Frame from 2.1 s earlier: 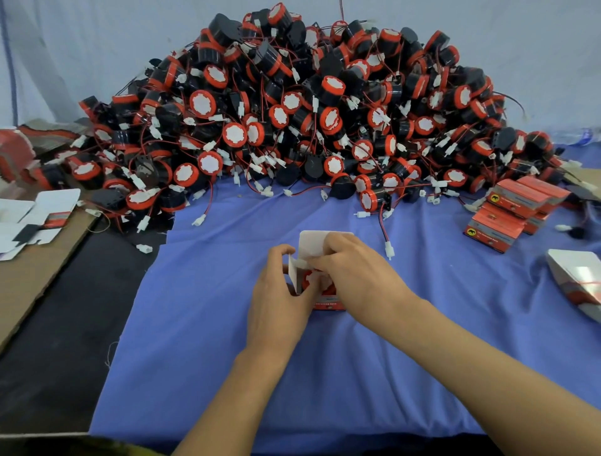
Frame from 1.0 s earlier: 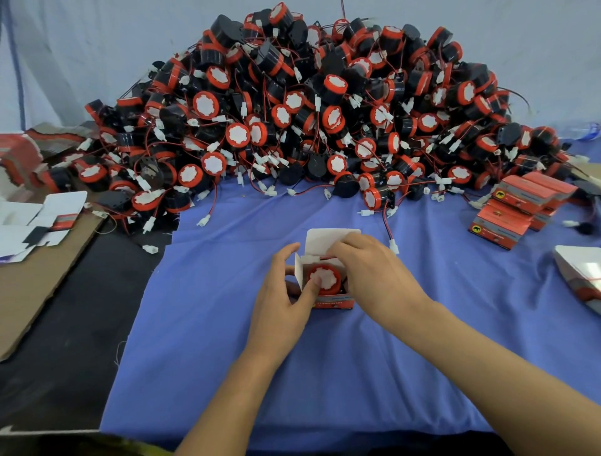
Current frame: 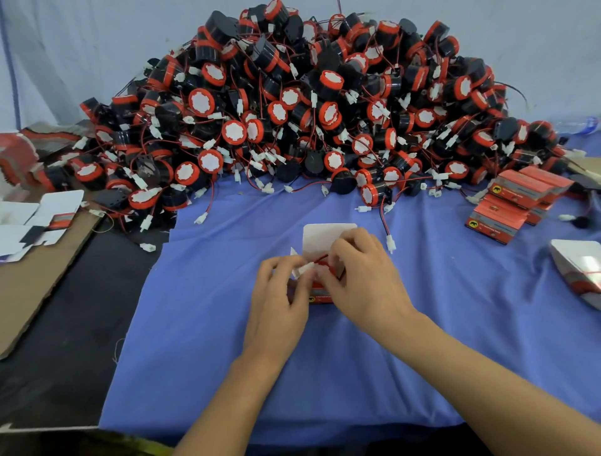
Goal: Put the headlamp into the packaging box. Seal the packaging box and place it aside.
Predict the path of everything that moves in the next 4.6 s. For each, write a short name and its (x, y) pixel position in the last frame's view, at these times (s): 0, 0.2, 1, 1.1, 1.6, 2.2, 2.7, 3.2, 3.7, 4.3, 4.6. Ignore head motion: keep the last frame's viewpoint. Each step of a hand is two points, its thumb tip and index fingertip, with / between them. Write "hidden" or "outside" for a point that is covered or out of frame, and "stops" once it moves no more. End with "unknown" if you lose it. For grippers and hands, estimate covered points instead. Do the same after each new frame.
left hand: (308, 272)/(311, 262) (311, 271)/(308, 271) (325, 266)/(312, 263) (323, 270)/(311, 268) (306, 273)/(305, 280) (313, 278)/(301, 264) (290, 263)/(307, 267) (301, 264)/(308, 271) (312, 276)/(307, 253) (315, 282)/(316, 263) (316, 273)/(321, 257)
right hand: (324, 264)/(340, 266) (321, 270)/(334, 260) (328, 267)/(324, 260) (326, 269)/(324, 258) (324, 272)/(342, 270) (322, 272)/(339, 269) (333, 273)/(358, 257) (355, 268)/(355, 256) (350, 275)/(345, 256) (346, 279)/(339, 260) (348, 268)/(340, 253)

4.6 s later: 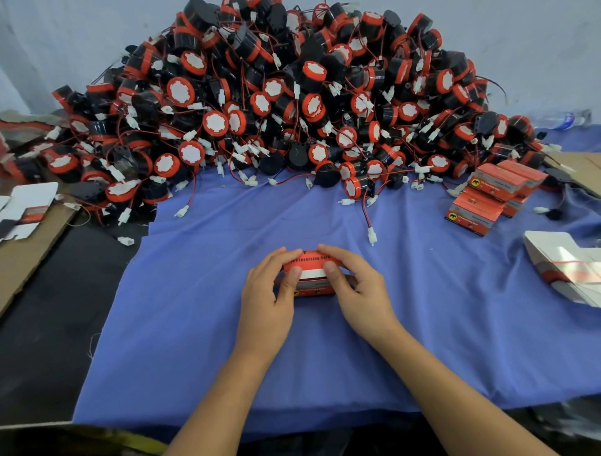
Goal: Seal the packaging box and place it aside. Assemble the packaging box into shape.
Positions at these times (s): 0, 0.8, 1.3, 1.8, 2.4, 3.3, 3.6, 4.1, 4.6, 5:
red cardboard packaging box: (311, 275) (309, 270) (309, 269) (308, 267) (309, 269) (439, 207) (498, 185) (491, 196) stops
red cardboard packaging box: (567, 267) (567, 267) (567, 267) (567, 267) (567, 267) (567, 267) (567, 267) (567, 267) outside outside
left hand: (295, 264)/(301, 249) (290, 280)/(296, 273) (293, 286)/(298, 281) (297, 288)/(299, 287) (284, 317)/(295, 279) (420, 238)/(424, 198) (477, 210)/(493, 179) (479, 209)/(481, 172) (571, 276)/(568, 279) (573, 274)/(553, 268)
right hand: (328, 260)/(320, 245) (329, 270)/(325, 262) (328, 268)/(329, 273) (329, 276)/(331, 282) (335, 298)/(323, 270) (445, 236)/(468, 196) (485, 214)/(514, 181) (496, 228)/(533, 194) (591, 289)/outside outside

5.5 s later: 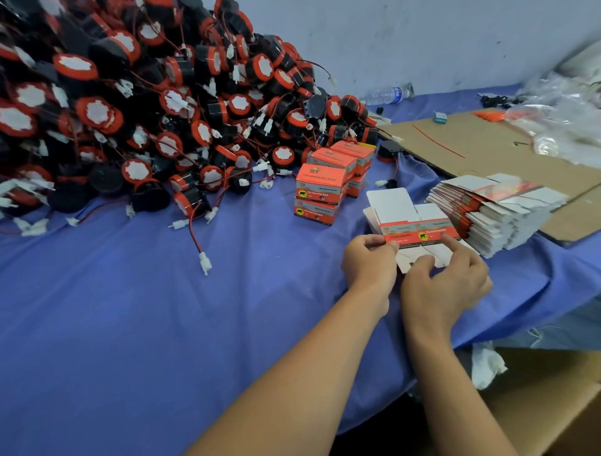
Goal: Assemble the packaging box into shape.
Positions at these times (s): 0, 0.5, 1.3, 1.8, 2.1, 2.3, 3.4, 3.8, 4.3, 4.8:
red cardboard packaging box: (420, 232) (345, 241) (61, 309) (71, 323) (67, 326) (57, 324) (21, 380) (32, 394) (23, 402) (11, 404)
left hand: (392, 245)/(387, 241) (299, 258)/(302, 254) (1, 361)/outside (5, 379)/outside outside outside outside outside outside outside
right hand: (433, 261)/(447, 238) (404, 249)/(396, 229) (131, 312)/(99, 295) (160, 320)/(112, 299) (153, 331)/(113, 283) (99, 344)/(108, 275) (56, 337)/(72, 298) (66, 353)/(74, 317) (55, 367)/(27, 329) (40, 354)/outside

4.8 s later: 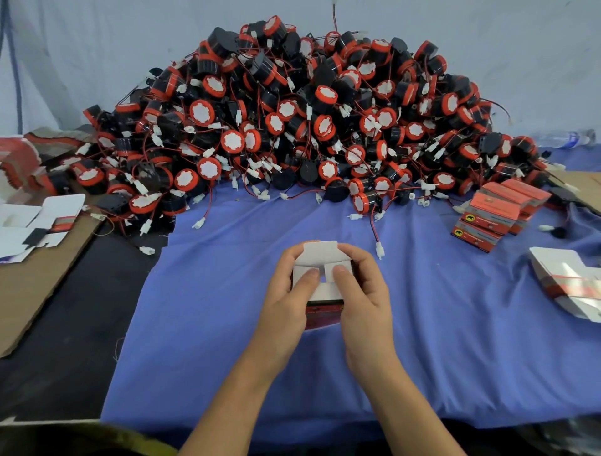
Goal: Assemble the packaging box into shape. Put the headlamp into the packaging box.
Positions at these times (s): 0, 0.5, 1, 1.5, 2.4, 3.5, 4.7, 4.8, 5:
red cardboard packaging box: (322, 289) (329, 289) (324, 291) (335, 303) (307, 310) (313, 310) stops
left hand: (315, 270)/(322, 245) (310, 254)/(331, 267) (312, 287)/(325, 260) (324, 277)/(328, 243) (310, 349)/(329, 265) (274, 291)/(275, 267) (326, 195)/(329, 183) stops
right hand: (335, 268)/(330, 250) (352, 261)/(326, 265) (337, 288)/(329, 264) (366, 268)/(337, 266) (326, 296)/(320, 269) (347, 282)/(336, 267) (328, 199)/(354, 178) (328, 199)/(351, 177) (329, 204)/(341, 185)

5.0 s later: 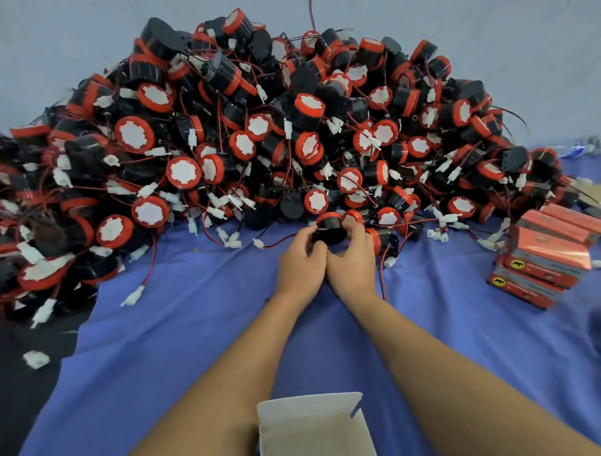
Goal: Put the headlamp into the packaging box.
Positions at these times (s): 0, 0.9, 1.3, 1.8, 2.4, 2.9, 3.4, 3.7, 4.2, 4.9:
red cardboard packaging box: (315, 436) (315, 436) (315, 436) (315, 436) (315, 436) (315, 436) (315, 436) (315, 436) (311, 443) (304, 420)
red and black headlamp: (330, 228) (254, 356) outside outside outside outside outside outside outside hidden
left hand: (318, 243)/(321, 224) (353, 419)/(238, 260) outside/(262, 412) outside/(279, 452) outside/(303, 435) outside outside outside outside outside
right hand: (322, 250)/(337, 223) outside/(354, 331) outside/(403, 365) (463, 371)/(449, 363) outside (350, 443)/(333, 441) (349, 429)/(329, 429) (337, 438)/(317, 433) (332, 433)/(316, 422) outside

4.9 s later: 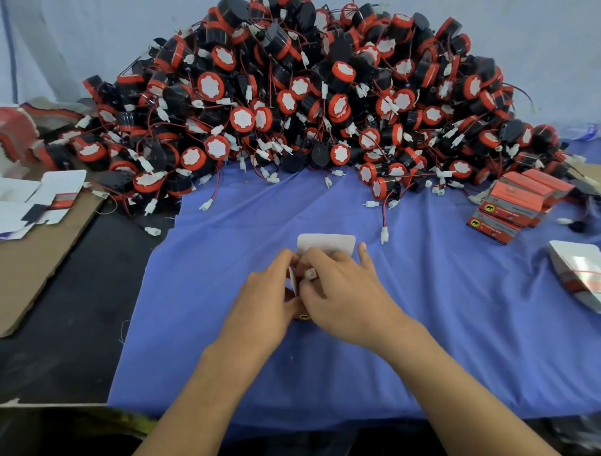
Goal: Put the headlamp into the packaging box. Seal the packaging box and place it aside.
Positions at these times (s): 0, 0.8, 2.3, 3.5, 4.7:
left hand: (301, 298)/(302, 278) (320, 310)/(305, 264) (317, 307)/(306, 274) (302, 310)/(306, 279) (296, 294)/(309, 275)
right hand: (310, 278)/(305, 277) (300, 284)/(298, 283) (356, 277)/(351, 265) (336, 296)/(329, 276) (339, 282)/(328, 270)

